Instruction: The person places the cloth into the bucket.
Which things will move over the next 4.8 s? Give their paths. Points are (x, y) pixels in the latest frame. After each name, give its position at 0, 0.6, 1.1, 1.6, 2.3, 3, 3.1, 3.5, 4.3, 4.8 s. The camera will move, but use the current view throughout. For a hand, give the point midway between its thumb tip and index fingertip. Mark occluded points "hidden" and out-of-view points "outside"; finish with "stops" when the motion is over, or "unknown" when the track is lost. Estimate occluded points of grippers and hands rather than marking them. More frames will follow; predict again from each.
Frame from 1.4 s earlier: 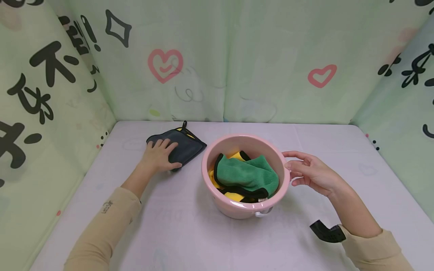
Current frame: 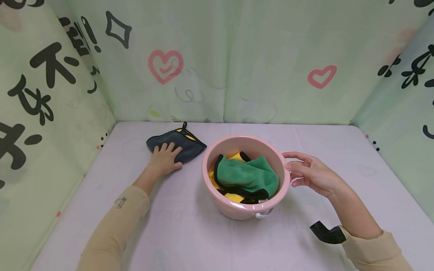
dark gray and yellow cloth: (177, 145) (178, 145) (178, 140) (187, 127) (212, 121) (248, 152) (251, 157) (253, 166) stops
left hand: (189, 155) (189, 154) (187, 145) (190, 128) (212, 123) (240, 150) (244, 154) (252, 167) (255, 179) (257, 183)

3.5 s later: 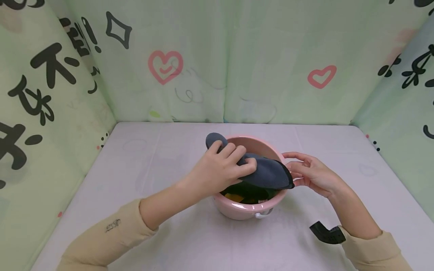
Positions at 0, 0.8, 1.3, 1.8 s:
left hand: (252, 167) (255, 179) (257, 183) (258, 186)

